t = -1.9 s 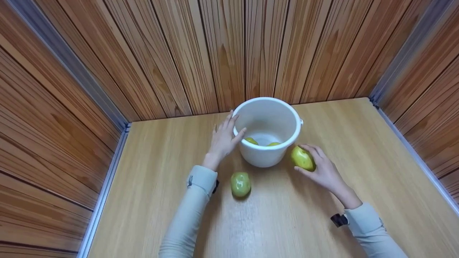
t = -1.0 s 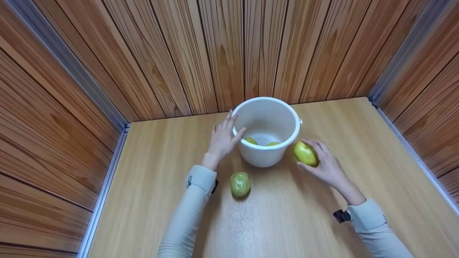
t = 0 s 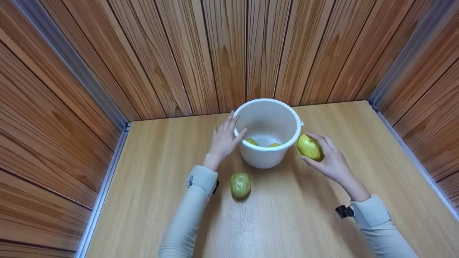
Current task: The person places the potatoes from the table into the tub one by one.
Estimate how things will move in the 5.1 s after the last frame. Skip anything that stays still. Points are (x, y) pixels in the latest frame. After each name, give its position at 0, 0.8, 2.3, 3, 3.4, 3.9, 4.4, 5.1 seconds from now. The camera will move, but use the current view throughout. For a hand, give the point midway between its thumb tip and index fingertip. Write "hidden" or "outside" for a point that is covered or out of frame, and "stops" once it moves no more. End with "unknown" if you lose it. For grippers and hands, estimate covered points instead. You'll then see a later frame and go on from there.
yellow-green potato: (310, 147) (312, 142) (308, 133) (305, 132) (302, 128) (297, 126) (294, 125) (291, 124)
right hand: (307, 146) (309, 141) (306, 132) (304, 130) (301, 129) (296, 126) (293, 125) (290, 124)

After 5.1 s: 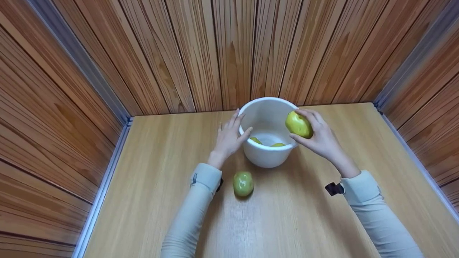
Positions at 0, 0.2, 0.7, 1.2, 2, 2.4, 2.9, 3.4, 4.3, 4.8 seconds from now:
yellow-green potato: (298, 125) (297, 124) (295, 124) (293, 122) (290, 122) (289, 122) (265, 136) stops

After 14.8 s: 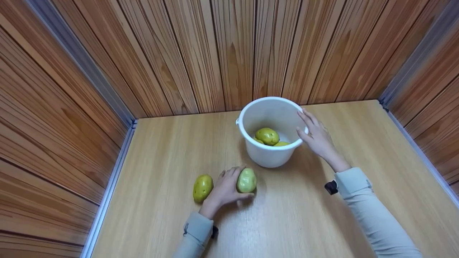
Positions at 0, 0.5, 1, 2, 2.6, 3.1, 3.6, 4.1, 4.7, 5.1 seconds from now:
pale green potato: (247, 181) (246, 178) (245, 175) (245, 170) (246, 167) (243, 165) (243, 161) (242, 159) stops
left hand: (252, 179) (252, 176) (251, 173) (251, 169) (252, 166) (250, 163) (248, 160) (248, 157) stops

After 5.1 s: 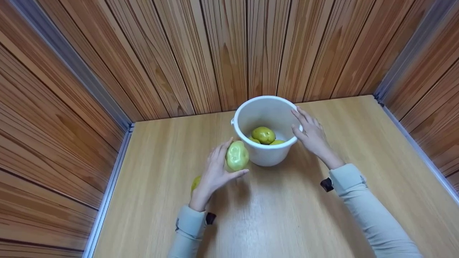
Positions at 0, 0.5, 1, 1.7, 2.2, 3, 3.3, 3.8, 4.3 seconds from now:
pale green potato: (237, 156) (238, 153) (237, 151) (236, 146) (238, 142) (241, 136) (242, 134) (245, 130) (248, 127)
left hand: (243, 153) (243, 151) (243, 149) (242, 145) (244, 140) (247, 135) (247, 133) (251, 129) (253, 126)

